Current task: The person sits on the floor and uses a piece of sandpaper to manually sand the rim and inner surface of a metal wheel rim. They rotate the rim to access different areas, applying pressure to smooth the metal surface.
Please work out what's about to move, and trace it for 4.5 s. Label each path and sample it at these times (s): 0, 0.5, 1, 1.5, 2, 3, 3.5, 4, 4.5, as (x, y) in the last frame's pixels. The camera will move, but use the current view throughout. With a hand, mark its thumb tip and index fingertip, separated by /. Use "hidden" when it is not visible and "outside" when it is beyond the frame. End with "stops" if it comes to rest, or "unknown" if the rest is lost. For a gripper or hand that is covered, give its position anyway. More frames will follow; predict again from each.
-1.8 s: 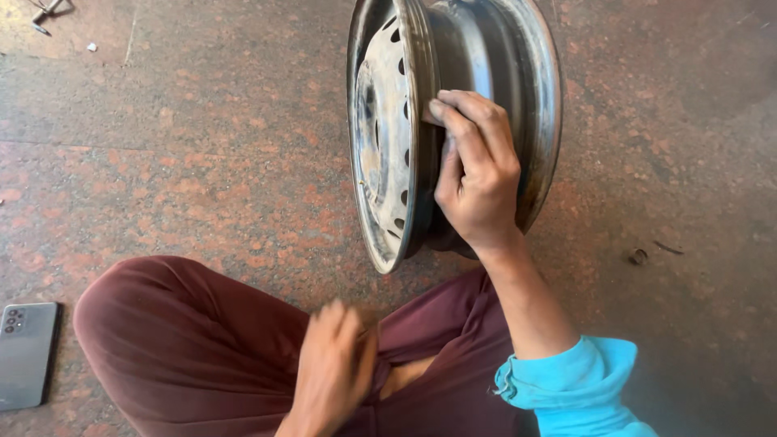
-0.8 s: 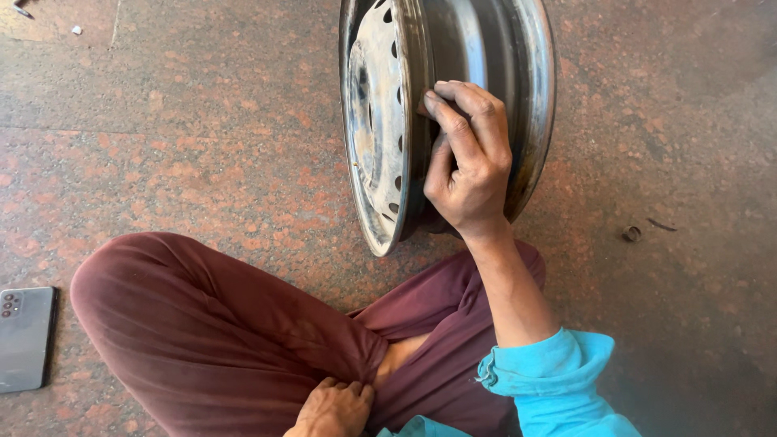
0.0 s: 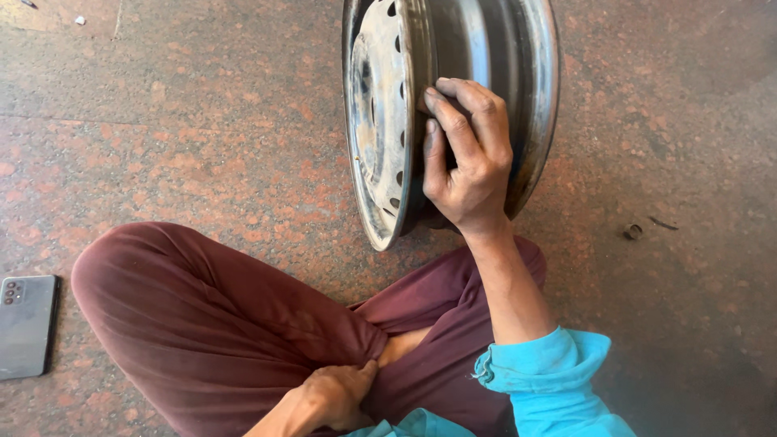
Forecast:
metal wheel rim: (448, 100) (447, 98) (445, 100) (448, 95) (448, 90) (438, 93) (434, 86) (434, 85) (432, 77)
small piece of sandpaper: (426, 101) (426, 102) (431, 100) (425, 23) (417, 2) hidden hidden hidden hidden
left hand: (366, 417)/(371, 360) (373, 401)/(354, 384) (386, 221)/(363, 225) (410, 70)/(395, 25) (406, 69)/(393, 24) (401, 59)/(386, 17) (398, 64)/(384, 22) stops
right hand: (432, 120)/(428, 94) (433, 117)/(429, 96) (436, 117)/(425, 96) (442, 46)/(425, 26) (435, 24)/(419, 1) (430, 21)/(418, 5) (422, 5)/outside (423, 26)/(408, 5) (422, 34)/(408, 17)

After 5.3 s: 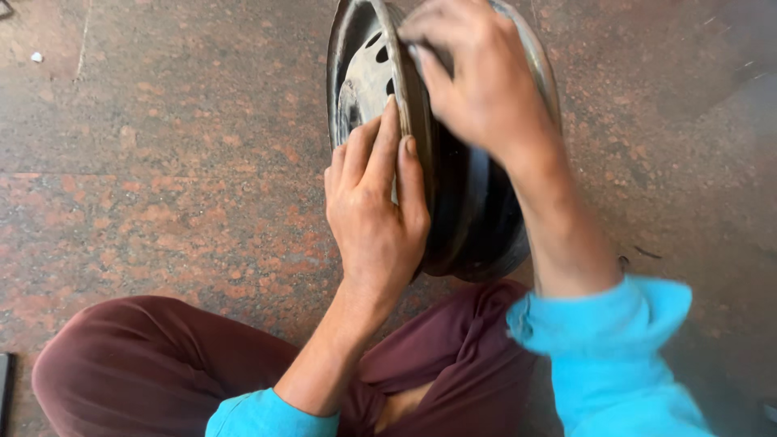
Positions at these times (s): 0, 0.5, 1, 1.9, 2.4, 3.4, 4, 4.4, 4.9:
small piece of sandpaper: (407, 39) (402, 40) (407, 35) hidden hidden (420, 53) (416, 44) stops
left hand: (406, 141)/(392, 94) (406, 144)/(389, 98) (411, 139)/(391, 94) (411, 157)/(392, 110) (410, 154)/(394, 108) (411, 147)/(396, 98) (407, 142)/(391, 95) (409, 173)/(394, 126) (415, 176)/(399, 128)
right hand: (421, 55)/(408, 39) (411, 51)/(400, 33) (417, 45)/(409, 30) (436, 47)/(417, 38) (437, 51)/(416, 30) (434, 65)/(421, 49) (430, 79)/(416, 59) (426, 50)/(412, 37) (438, 55)/(420, 44)

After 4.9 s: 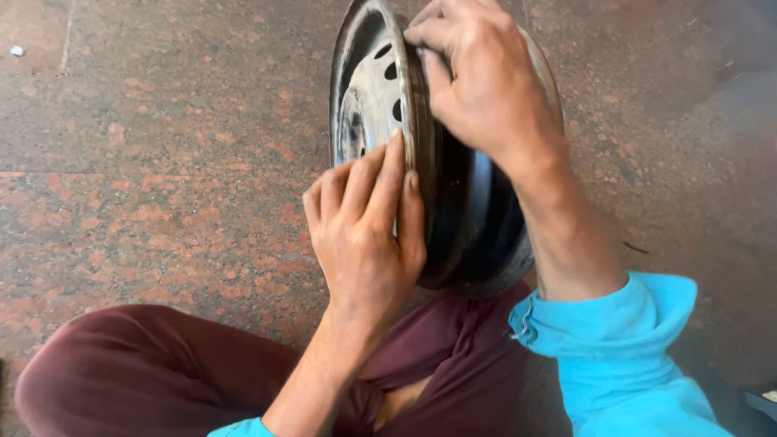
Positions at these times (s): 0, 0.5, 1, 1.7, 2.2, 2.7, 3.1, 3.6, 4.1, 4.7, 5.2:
metal wheel rim: (444, 151) (443, 155) (441, 151) (438, 141) (442, 152) (437, 165) (438, 165) (440, 168) (439, 169) (449, 162) (450, 164)
small piece of sandpaper: (412, 44) (412, 59) (405, 50) (423, 101) (426, 92) (422, 89) (426, 101) (425, 105) (420, 111) (419, 57) (418, 53)
left hand: (409, 180)/(393, 131) (409, 173)/(394, 127) (405, 164)/(388, 117) (407, 136)/(388, 91) (405, 149)/(388, 103) (399, 181)/(383, 135) (400, 196)/(385, 155) (399, 198)/(386, 155) (399, 203)/(386, 160) (403, 195)/(391, 153) (401, 193)/(389, 150)
right hand: (432, 58)/(415, 46) (428, 76)/(413, 58) (424, 62)/(409, 43) (443, 119)/(420, 94) (452, 109)/(428, 92) (454, 105)/(429, 93) (457, 112)/(432, 100) (453, 120)/(431, 111) (452, 126)/(425, 116) (446, 92)/(416, 78) (441, 102)/(415, 91)

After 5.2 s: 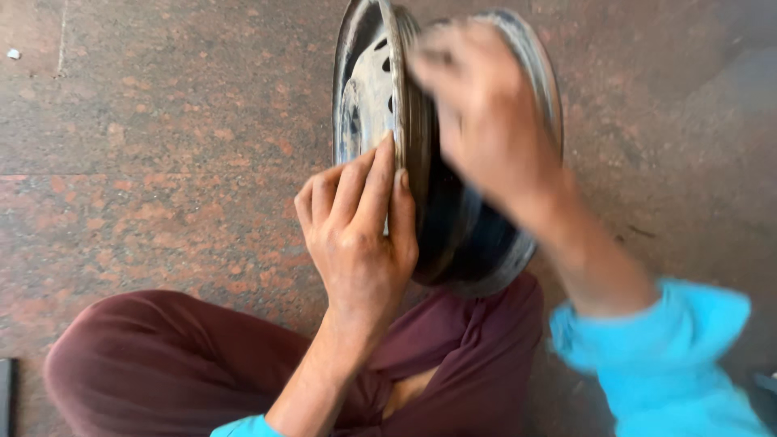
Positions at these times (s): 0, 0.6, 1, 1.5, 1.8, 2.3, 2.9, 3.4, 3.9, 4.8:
metal wheel rim: (447, 148) (445, 149) (443, 142) (444, 148) (439, 144) (435, 150) (441, 151) (444, 159) (442, 165) (442, 171)
small piece of sandpaper: (412, 35) (411, 29) (423, 32) (420, 22) (430, 86) (426, 103) (420, 102) (419, 93) (425, 104) (431, 104)
left hand: (398, 179)/(385, 136) (399, 143)/(385, 104) (406, 126)/(389, 87) (407, 169)/(394, 130) (405, 178)/(392, 140) (403, 182)/(389, 144) (403, 180)/(389, 142) (399, 218)/(386, 181) (399, 229)/(387, 195) (399, 254)/(387, 224)
right hand: (436, 85)/(410, 74) (438, 50)/(409, 36) (446, 54)/(419, 41) (446, 40)/(425, 36) (462, 102)/(435, 89) (453, 118)/(427, 108) (445, 120)/(423, 112) (451, 116)/(420, 103) (459, 119)/(432, 112) (454, 114)/(430, 109)

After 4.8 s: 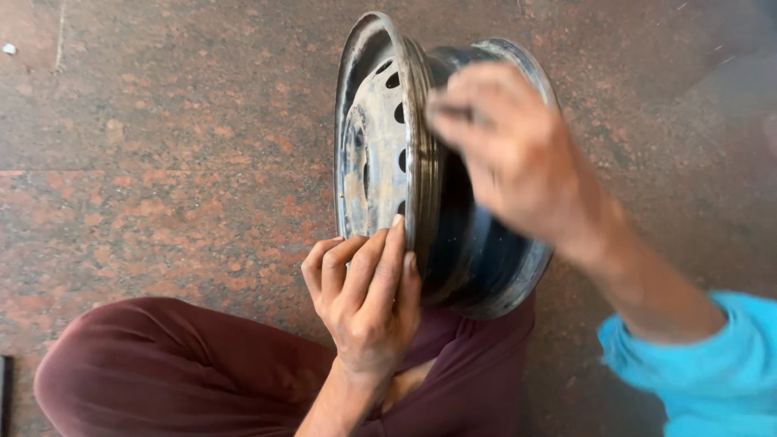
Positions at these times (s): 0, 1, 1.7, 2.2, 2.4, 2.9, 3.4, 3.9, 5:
metal wheel rim: (448, 172) (453, 152) (448, 140) (451, 148) (454, 152) (464, 179) (475, 186) (476, 160) (455, 163)
small piece of sandpaper: (436, 108) (433, 103) (430, 53) (429, 21) (428, 9) (490, 65) (498, 80) (443, 106) (414, 51)
left hand: (408, 252)/(396, 223) (417, 152)/(405, 122) (421, 162)/(407, 130) (418, 193)/(406, 162) (416, 207)/(407, 165) (448, 108)/(405, 48) (448, 142)/(428, 84) (416, 118)/(403, 65) (410, 124)/(397, 74)
right hand: (458, 117)/(435, 112) (446, 117)/(427, 101) (458, 54)/(434, 50) (450, 35)/(426, 28) (449, 8)/outside (509, 69)/(498, 55) (512, 90)/(506, 66) (454, 136)/(442, 106) (434, 60)/(419, 37)

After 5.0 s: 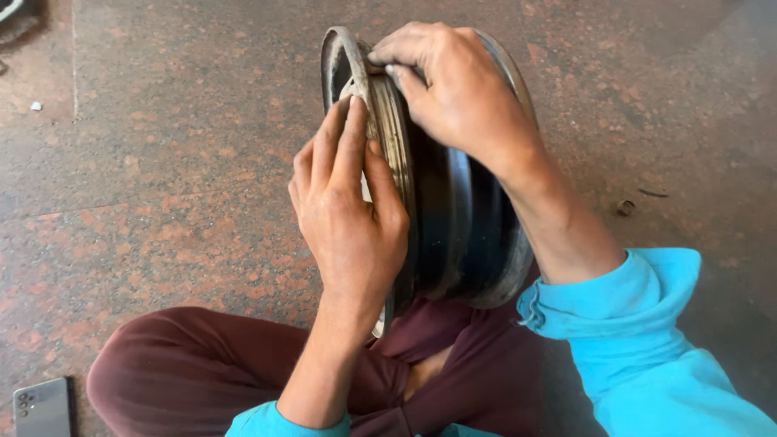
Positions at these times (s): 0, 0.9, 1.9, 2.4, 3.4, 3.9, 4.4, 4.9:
small piece of sandpaper: (378, 68) (381, 69) (380, 66) (389, 78) (389, 72) (371, 79) hidden hidden
left hand: (374, 145)/(356, 98) (375, 152)/(355, 103) (371, 131)/(354, 88) (363, 89)/(350, 54) (368, 156)/(355, 111) (371, 192)/(357, 147) (374, 200)/(360, 155) (358, 110)/(344, 68)
right hand: (399, 73)/(381, 54) (405, 76)/(384, 62) (411, 79)/(383, 55) (419, 111)/(395, 84) (400, 85)/(382, 65) (397, 83)/(371, 71) (407, 78)/(362, 58) (439, 140)/(384, 97)

